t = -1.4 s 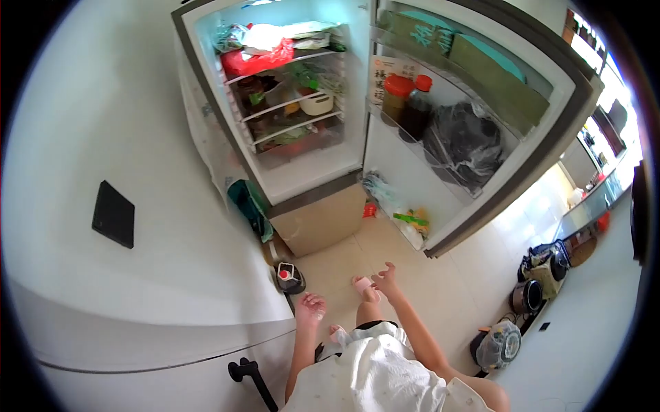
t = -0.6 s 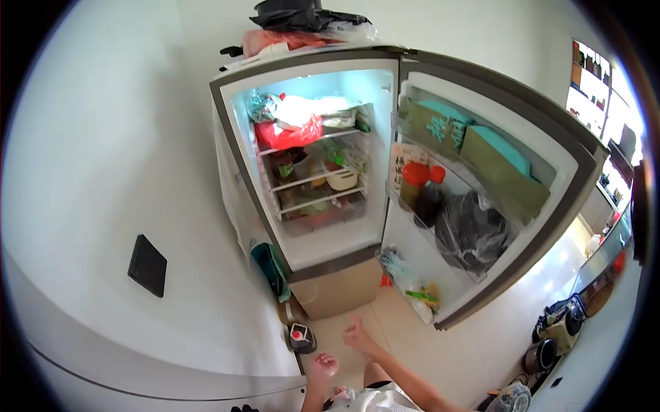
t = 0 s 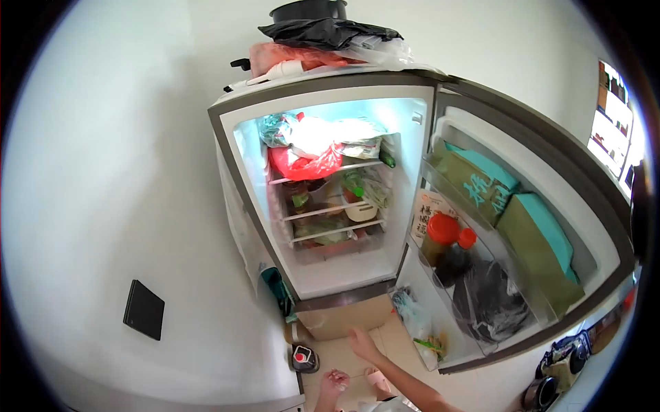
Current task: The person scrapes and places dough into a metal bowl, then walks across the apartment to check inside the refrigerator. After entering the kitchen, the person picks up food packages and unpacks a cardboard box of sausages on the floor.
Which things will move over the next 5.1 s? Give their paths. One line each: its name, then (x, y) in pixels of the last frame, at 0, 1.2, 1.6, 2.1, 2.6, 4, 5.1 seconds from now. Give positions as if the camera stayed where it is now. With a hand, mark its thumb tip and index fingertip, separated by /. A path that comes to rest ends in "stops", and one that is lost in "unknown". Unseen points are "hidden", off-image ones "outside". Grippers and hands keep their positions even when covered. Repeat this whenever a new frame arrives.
left hand: (331, 372)/(331, 373) (316, 340)/(315, 344) (316, 341)/(315, 343) (321, 336)/(321, 337) (321, 338)/(321, 338) (321, 359)/(320, 361) (322, 397)/(320, 400)
right hand: (348, 336)/(349, 325) (316, 124)/(318, 123) (317, 136)/(318, 133) (309, 165)/(309, 153) (346, 161)/(358, 154) (382, 367)/(385, 363) (465, 363)/(487, 357)

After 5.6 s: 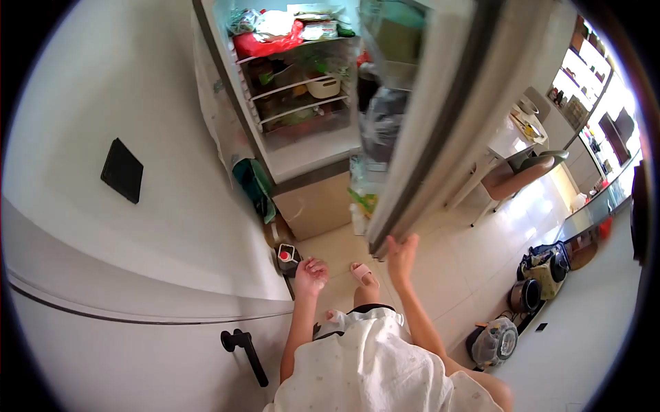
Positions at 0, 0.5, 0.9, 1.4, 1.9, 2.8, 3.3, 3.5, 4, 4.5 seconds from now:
refrigerator door: (438, 108) (305, 85) (297, 72) (297, 58) (307, 53) hidden hidden hidden hidden hidden
grey cloth with white trim: hidden (470, 124) (470, 124) (470, 124) (470, 124) (470, 124) (465, 127) (465, 127) (470, 121) (480, 111)
left hand: (308, 260)/(307, 263) (309, 266)/(308, 267) (314, 258)/(312, 258) (324, 237)/(323, 236) (426, 174)/(425, 174) (468, 131)/(472, 129) (464, 122)/(466, 121) (471, 121)/(473, 120) (480, 120)/(482, 119) (482, 124)/(485, 122)
right hand: (389, 238)/(404, 235) (316, 209)/(319, 182) (316, 140)/(317, 117) (315, 132)/(317, 113) (440, 186)/(421, 189) (482, 132)/(482, 130) (475, 120)/(473, 117) (473, 121)/(471, 114) (474, 120)/(473, 117) (483, 124)/(484, 124)

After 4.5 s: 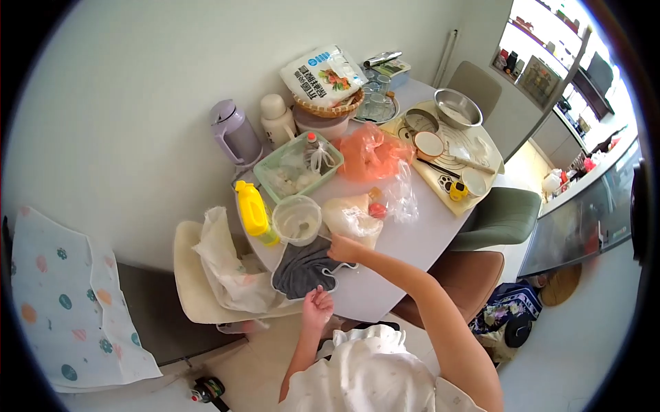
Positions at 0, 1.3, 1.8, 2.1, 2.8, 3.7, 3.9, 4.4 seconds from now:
grey cloth with white trim: (305, 268) (508, 291) hidden hidden hidden hidden hidden hidden
green sausage package: hidden hidden hidden hidden (577, 168) (570, 184) (570, 173) (568, 131)
left hand: (315, 290)/(319, 289) (540, 298)/(540, 303) (550, 228)/(550, 232) (562, 209)/(564, 207) (553, 158)/(551, 154) (553, 162)/(552, 163) (553, 161)/(553, 162) (559, 142)/(558, 142)
right hand: (337, 253)/(340, 252) (494, 317)/(491, 314) (548, 249)/(545, 246) (558, 255)/(556, 253) (563, 182)/(561, 183) (566, 194)/(564, 194) (566, 185)/(566, 187) (563, 151)/(559, 152)

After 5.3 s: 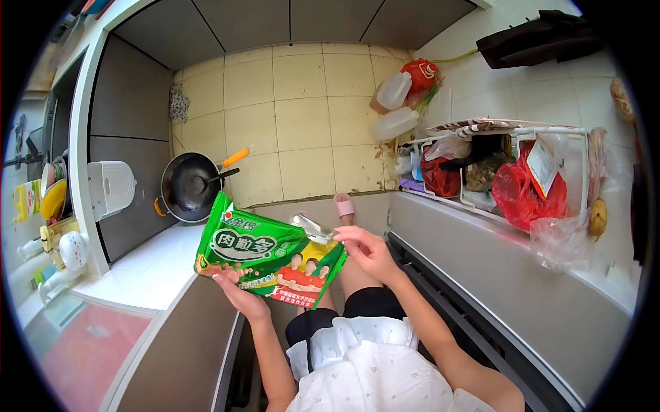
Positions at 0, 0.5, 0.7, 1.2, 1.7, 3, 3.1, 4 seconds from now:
green sausage package: (270, 254) (280, 259) (277, 259) (245, 355) (269, 365) (280, 68) (277, 26) outside
left hand: (215, 278)/(226, 262) (243, 264)/(263, 266) (243, 262)/(263, 268) (194, 284)/(231, 275) (188, 273)/(221, 263) (224, 111)/(252, 120) (225, 72)/(248, 80) (148, 1)/(155, 3)
right hand: (346, 248)/(339, 236) (336, 285)/(333, 263) (333, 284)/(327, 266) (340, 294)/(327, 275) (356, 290)/(355, 267) (335, 100)/(338, 105) (328, 59)/(333, 67) outside

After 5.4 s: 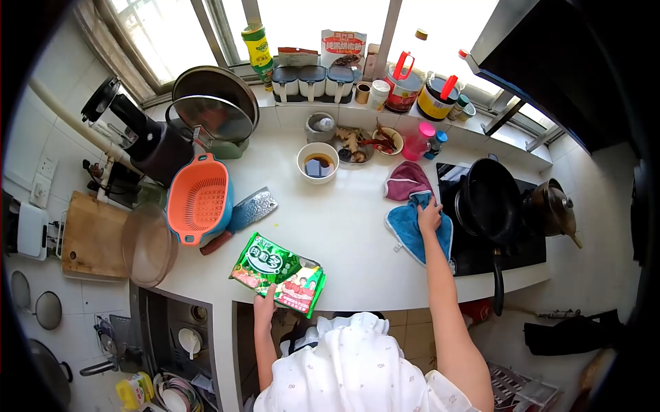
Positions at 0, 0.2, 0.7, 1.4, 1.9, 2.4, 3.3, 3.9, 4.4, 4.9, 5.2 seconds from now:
green sausage package: (278, 274) (276, 280) (243, 289) (203, 286) stops
small yellow-green wrapped sausage: hidden hidden hidden (188, 262) (86, 199) (88, 198) (202, 154) (434, 288) (410, 299) (382, 283) (166, 257)
blue cloth: (419, 229) (410, 228) (289, 224) (273, 171) stops
purple cloth: (406, 181) (403, 182) (264, 182) (247, 144) stops
wooden cutting board: (98, 237) (98, 237) (98, 237) (98, 237) (93, 240) (99, 238) (159, 229) (375, 235) (360, 255) (334, 254) (334, 254)
left hand: (273, 286)/(275, 294) (271, 289)/(273, 298) (240, 300)/(246, 306) (193, 301)/(204, 307) (94, 279)/(93, 281) (89, 269)/(88, 274) (126, 293)/(117, 285) (374, 196)/(371, 185) (388, 216)/(386, 204) (254, 290)/(260, 291) (172, 320)/(176, 315)
right hand: (419, 206)/(432, 198) (411, 210)/(424, 203) (272, 202)/(282, 186) (187, 265)/(180, 259) (83, 209)/(85, 194) (81, 206)/(88, 202) (165, 177)/(190, 146) (446, 268)/(442, 272) (420, 281)/(415, 286) (370, 286)/(377, 296) (162, 268)/(166, 259)

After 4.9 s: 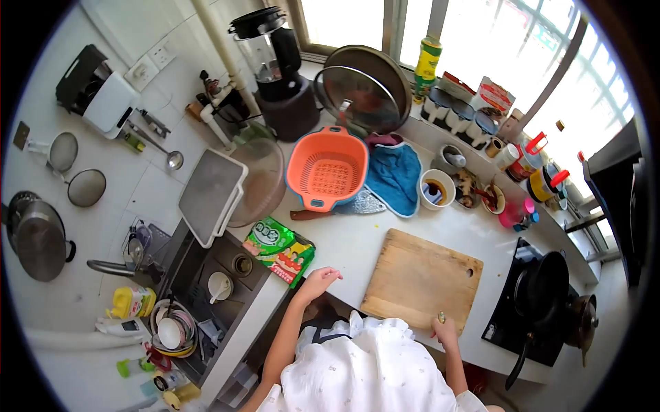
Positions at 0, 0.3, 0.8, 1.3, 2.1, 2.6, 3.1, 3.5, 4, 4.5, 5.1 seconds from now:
green sausage package: (279, 250) (279, 250) (279, 250) (279, 250) (279, 250) (279, 250) (280, 248) (271, 260) (239, 282) (246, 344) (234, 405)
small yellow-green wrapped sausage: (441, 318) (269, 205) (229, 165) (167, 112) (212, 125) (265, 193) (311, 250) (307, 261) (266, 274) (265, 323) (251, 400)
white and grey cutting board: (212, 196) (212, 196) (200, 186) (173, 155) stops
left hand: (337, 275)/(340, 278) (228, 263)/(233, 260) (176, 222)/(184, 232) (146, 176)/(150, 185) (142, 171)/(149, 180) (205, 227)/(206, 234) (268, 259)/(266, 268) (260, 265)/(262, 273) (230, 304)/(242, 313) (256, 369)/(265, 366) outside
right hand: (431, 317)/(431, 328) (259, 214)/(267, 207) (216, 166)/(222, 170) (157, 110)/(171, 104) (208, 132)/(215, 127) (260, 198)/(276, 185) (307, 255)/(312, 246) (298, 267)/(303, 268) (256, 276)/(260, 276) (260, 331)/(261, 327) (242, 403)/(246, 401)

